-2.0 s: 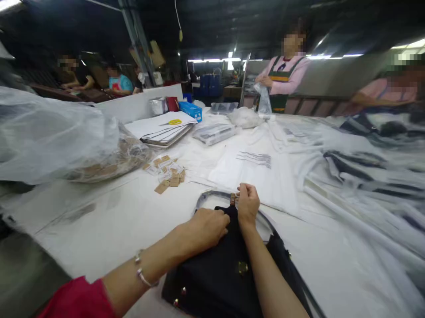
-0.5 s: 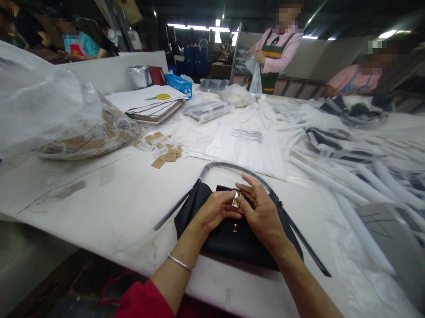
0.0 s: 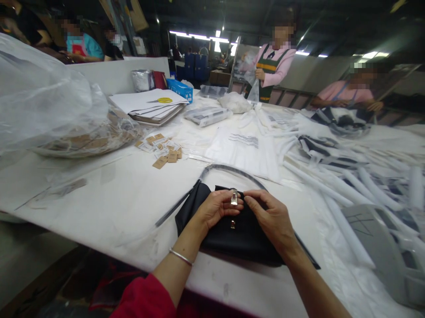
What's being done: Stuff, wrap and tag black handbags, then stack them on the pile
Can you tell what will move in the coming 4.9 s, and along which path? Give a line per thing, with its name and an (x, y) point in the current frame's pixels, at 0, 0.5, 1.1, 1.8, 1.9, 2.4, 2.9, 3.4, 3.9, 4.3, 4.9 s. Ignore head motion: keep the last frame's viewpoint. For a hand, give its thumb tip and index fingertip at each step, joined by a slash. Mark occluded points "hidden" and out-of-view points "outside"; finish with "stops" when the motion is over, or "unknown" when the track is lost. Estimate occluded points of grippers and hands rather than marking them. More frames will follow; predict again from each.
left hand: (235, 193)/(239, 196) (233, 192)/(234, 194) (232, 189)/(232, 194) (229, 184)/(235, 194) (224, 180)/(233, 195) (235, 195)/(239, 202) (241, 199)/(238, 203) (238, 195)/(239, 199) stops
right hand: (247, 197)/(244, 195) (236, 204)/(231, 197) (239, 203)/(236, 209) (238, 199)/(237, 203) (237, 202)/(236, 205) (243, 202)/(243, 205) (245, 198)/(245, 201) (241, 190)/(242, 191) (240, 197)/(243, 197) (244, 202)/(242, 210) (260, 184)/(259, 184)

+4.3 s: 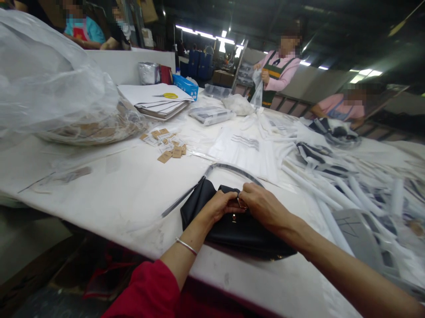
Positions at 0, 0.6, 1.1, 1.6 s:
right hand: (247, 199)/(245, 206) (264, 183)/(261, 183) (58, 285)/(25, 249) (247, 213)/(241, 212)

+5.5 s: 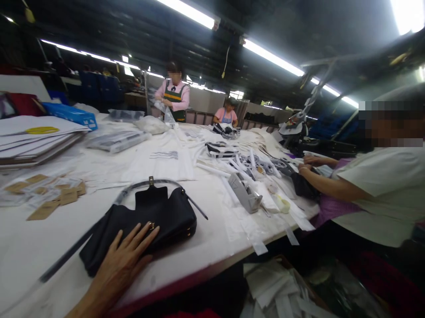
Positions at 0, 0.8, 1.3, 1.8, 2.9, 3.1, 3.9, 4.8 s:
white tissue sheet: hidden (119, 239) (120, 239) (136, 221) (142, 220) (143, 219) (144, 219) (131, 229)
left hand: (148, 252)/(156, 232) (141, 252)/(151, 232) (144, 267)/(155, 243) (142, 257)/(156, 240) (145, 252)/(151, 233) (143, 251)/(155, 233) (145, 252)/(151, 238) (168, 254)/(160, 231)

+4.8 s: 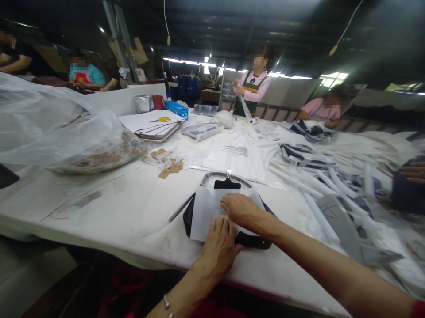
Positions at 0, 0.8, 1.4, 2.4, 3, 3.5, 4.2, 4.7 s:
left hand: (243, 248)/(237, 223) (228, 207)/(225, 198) (227, 198)/(220, 199) (221, 199)/(214, 192) (214, 199)/(216, 193) (234, 245)/(234, 230) (230, 246)/(233, 229) (230, 245)/(232, 230)
right hand: (226, 203)/(227, 208) (230, 201)/(231, 203) (229, 196)/(233, 202) (234, 200)/(232, 193) (236, 212)/(230, 209) (236, 224)/(229, 219) (232, 226)/(229, 222) (232, 221)/(231, 226)

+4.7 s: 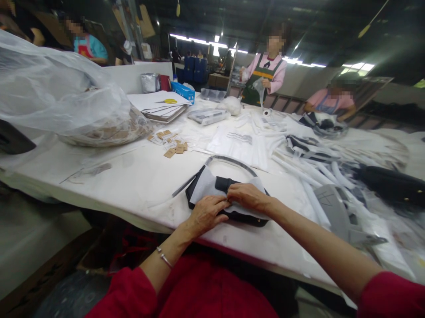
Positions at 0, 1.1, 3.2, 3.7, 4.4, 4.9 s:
white tissue sheet: (224, 193) (224, 193) (224, 193) (224, 193) (224, 193) (233, 191)
left hand: (226, 218)/(230, 206) (227, 222)/(231, 209) (210, 203)/(232, 196) (221, 202)/(236, 195) (224, 215)/(236, 204) (224, 216)/(233, 205)
right hand: (231, 199)/(229, 203) (230, 201)/(230, 205) (298, 161)/(298, 159) (252, 232)/(253, 234) (230, 217)/(229, 222) (246, 220)/(233, 205)

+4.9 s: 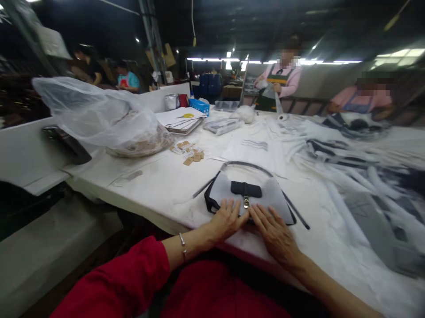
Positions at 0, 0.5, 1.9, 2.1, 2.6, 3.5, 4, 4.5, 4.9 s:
black handbag: (248, 200) (248, 198) (250, 191) (253, 191) (247, 187) (246, 186) (244, 185) (242, 181) (241, 179)
white tissue sheet: (248, 196) (250, 193) (258, 182) (260, 180) (247, 177) (244, 176) (242, 175) (245, 172) (243, 168)
clear plastic wrap strip: hidden hidden hidden hidden (348, 256) (354, 257) (355, 257) (366, 253) (363, 240)
left hand: (241, 220)/(249, 210) (239, 213)/(249, 206) (254, 191)/(261, 187) (251, 191)/(260, 188) (246, 191)/(255, 184) (244, 192)/(252, 184) (242, 190)/(250, 182) (240, 186)/(245, 177) (238, 185)/(243, 175)
right hand: (263, 225)/(249, 210) (256, 221)/(249, 207) (260, 196)/(258, 192) (265, 202)/(267, 188) (327, 257)/(333, 240) (326, 204)/(328, 211) (341, 229)/(342, 223) (363, 224)/(354, 224) (355, 209)/(344, 211)

